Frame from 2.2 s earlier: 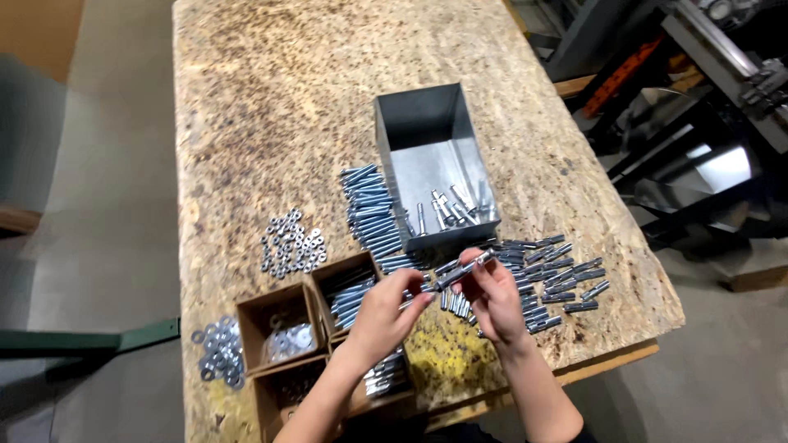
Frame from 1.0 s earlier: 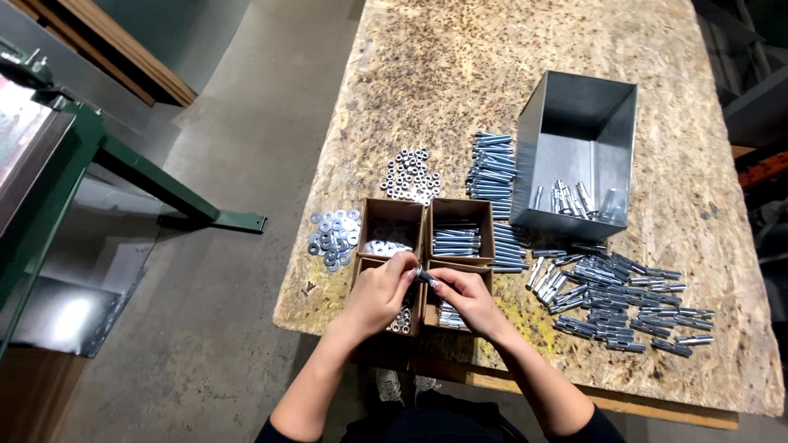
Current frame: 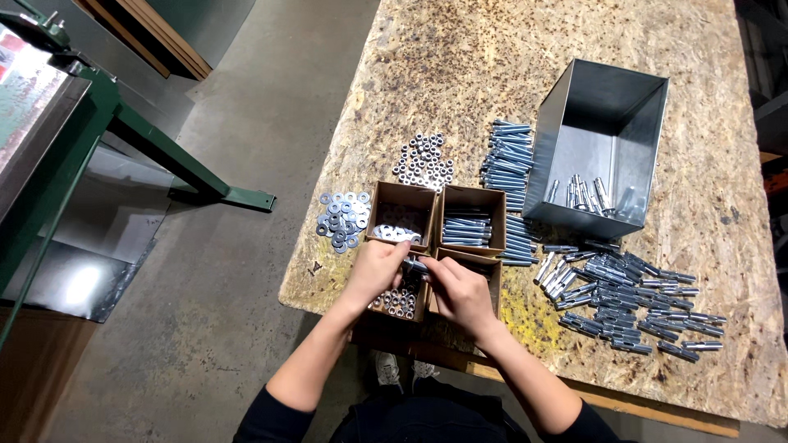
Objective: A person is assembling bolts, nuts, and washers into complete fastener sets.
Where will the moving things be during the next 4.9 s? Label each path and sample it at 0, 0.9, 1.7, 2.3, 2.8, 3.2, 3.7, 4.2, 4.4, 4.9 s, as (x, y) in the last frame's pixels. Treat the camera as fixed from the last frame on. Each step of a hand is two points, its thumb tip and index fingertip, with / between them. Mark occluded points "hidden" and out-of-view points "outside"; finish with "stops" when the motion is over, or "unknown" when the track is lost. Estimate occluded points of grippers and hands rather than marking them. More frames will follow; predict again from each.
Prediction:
steel anchor bolt: (419, 267) (421, 270) (420, 270) (444, 271) (452, 271) (445, 266) (468, 263) (488, 269) (499, 275) (556, 291)
left hand: (409, 245)/(403, 276) (410, 255)/(403, 263) (413, 254)/(405, 273) (398, 283)/(388, 275) (424, 282)/(419, 258) (431, 256)/(433, 246) (403, 236)/(398, 227) (480, 274)/(485, 257) (479, 260)/(481, 249) (473, 290)/(474, 286)
right hand: (429, 275)/(421, 262) (424, 276)/(415, 265) (425, 276)/(415, 264) (449, 277)/(439, 268) (456, 279)/(447, 268) (450, 277)/(442, 264) (475, 272)/(469, 259) (473, 279)/(489, 257) (486, 285)/(499, 265) (543, 297)/(555, 278)

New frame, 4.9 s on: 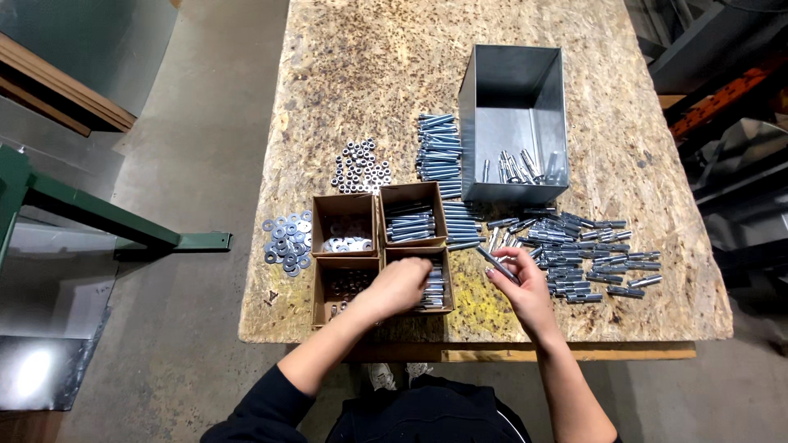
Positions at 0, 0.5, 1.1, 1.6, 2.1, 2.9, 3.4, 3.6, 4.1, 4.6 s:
steel anchor bolt: (497, 265) (468, 253) hidden hidden hidden hidden hidden hidden hidden hidden
steel anchor bolt: hidden hidden hidden hidden hidden (529, 146) (536, 182) (486, 202) (397, 256) (385, 274)
left hand: (426, 282)/(428, 277) (426, 276)/(430, 272) (403, 216)/(409, 214) (414, 207)/(409, 209) (443, 178)/(436, 182) (450, 165)/(448, 167) (436, 181)/(441, 178) (437, 204)/(443, 190) (392, 250)/(392, 247) (367, 258)/(369, 263)
right hand: (487, 273)/(494, 252) (469, 265)/(465, 243) (480, 228)/(480, 208) (550, 207)/(551, 196) (489, 167)/(489, 166) (526, 145)/(526, 147) (534, 178)/(532, 180) (488, 208)/(479, 203) (404, 259)/(392, 253) (389, 275)/(379, 272)

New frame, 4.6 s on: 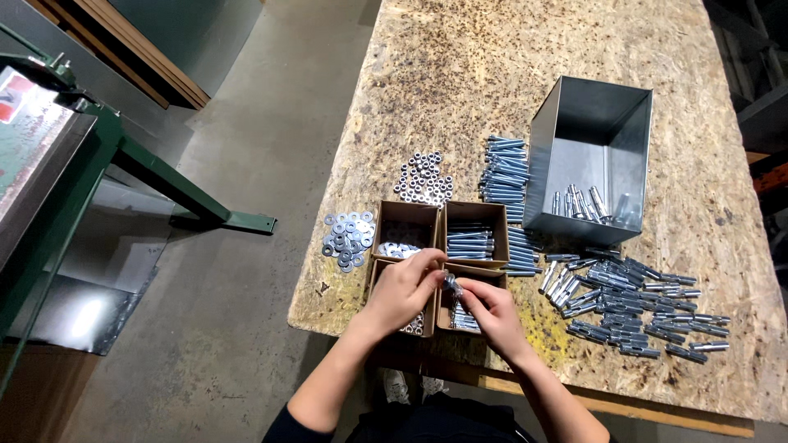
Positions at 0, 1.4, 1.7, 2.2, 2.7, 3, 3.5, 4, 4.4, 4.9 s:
steel anchor bolt: (453, 285) (465, 292) (463, 287) (450, 283) (454, 277) (470, 281) (455, 288) (449, 264) (458, 235) (482, 228)
flat steel washer: hidden hidden hidden hidden (448, 272) (464, 275) (450, 284) (443, 260) (412, 221) hidden
left hand: (438, 267)/(438, 273) (460, 277)/(446, 282) (454, 277)/(452, 274) (443, 269)/(438, 271) (422, 271)/(407, 288) (400, 294)/(397, 296) (450, 297)/(459, 272) (450, 269)/(453, 252) (417, 236)/(418, 220) (395, 249)/(398, 251)
right hand: (458, 288)/(448, 283) (466, 288)/(453, 283) (465, 289)/(453, 283) (451, 284)/(442, 277) (458, 286)/(453, 280) (474, 287)/(469, 280) (457, 289)/(450, 281) (449, 264)/(442, 259) (464, 241)/(457, 234) (486, 232)/(479, 228)

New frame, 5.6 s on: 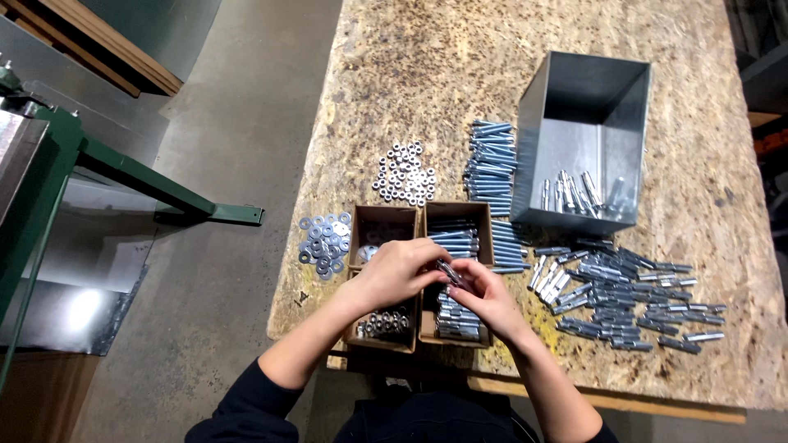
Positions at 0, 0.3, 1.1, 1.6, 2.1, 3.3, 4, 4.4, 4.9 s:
steel anchor bolt: (451, 273) (489, 293) (523, 304) (464, 242) hidden hidden hidden hidden hidden
steel anchor bolt: hidden hidden hidden hidden hidden hidden (601, 175) (541, 216) (434, 265)
left hand: (447, 279)/(447, 262) (446, 264)/(444, 254) (452, 322)/(450, 327) (439, 261)/(444, 259) (397, 267)/(402, 267) (514, 206)/(513, 207) (516, 202)/(517, 202) (502, 224)/(507, 201) (415, 259)/(417, 253)
right hand: (446, 290)/(445, 262) (483, 308)/(480, 283) (523, 319)/(520, 298) (478, 253)/(467, 239) (462, 239)/(457, 238) (580, 187)/(586, 182) (602, 171)/(600, 176) (546, 216)/(544, 209) (440, 269)/(426, 265)

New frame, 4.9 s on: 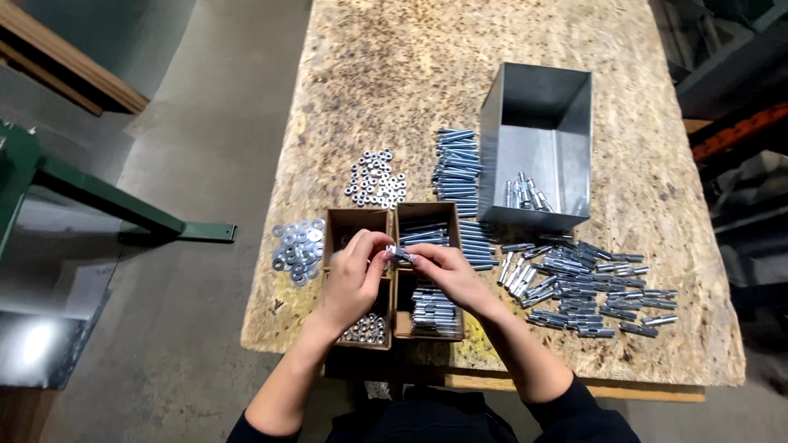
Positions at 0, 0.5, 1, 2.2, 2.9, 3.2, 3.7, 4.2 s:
steel anchor bolt: (405, 255) (382, 277) (372, 283) (411, 288) (422, 274) (426, 276) (419, 291) (501, 276)
left hand: (386, 248)/(389, 243) (364, 269)/(363, 266) (360, 272)/(354, 276) (394, 312)/(389, 279) (370, 254)/(367, 239) (373, 244)/(369, 231) (417, 300)/(420, 276) (413, 298)/(405, 292)
right hand: (412, 258)/(399, 256) (390, 276)/(375, 274) (383, 284)/(369, 281) (420, 296)/(412, 285) (432, 281)/(423, 271) (436, 280)/(428, 269) (419, 301)/(416, 280) (503, 291)/(500, 277)

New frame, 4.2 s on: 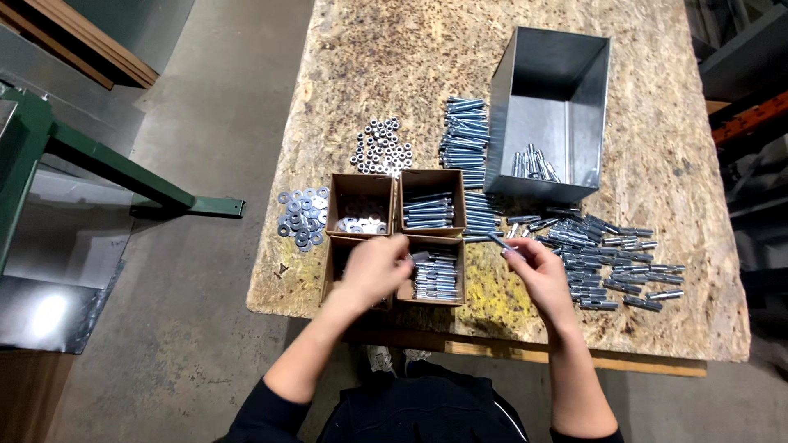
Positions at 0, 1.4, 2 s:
left hand: (412, 263)/(405, 258) (349, 238)/(349, 243) (416, 194)/(416, 199)
right hand: (502, 258)/(500, 244) (437, 206)/(433, 202) (558, 162)/(556, 155)

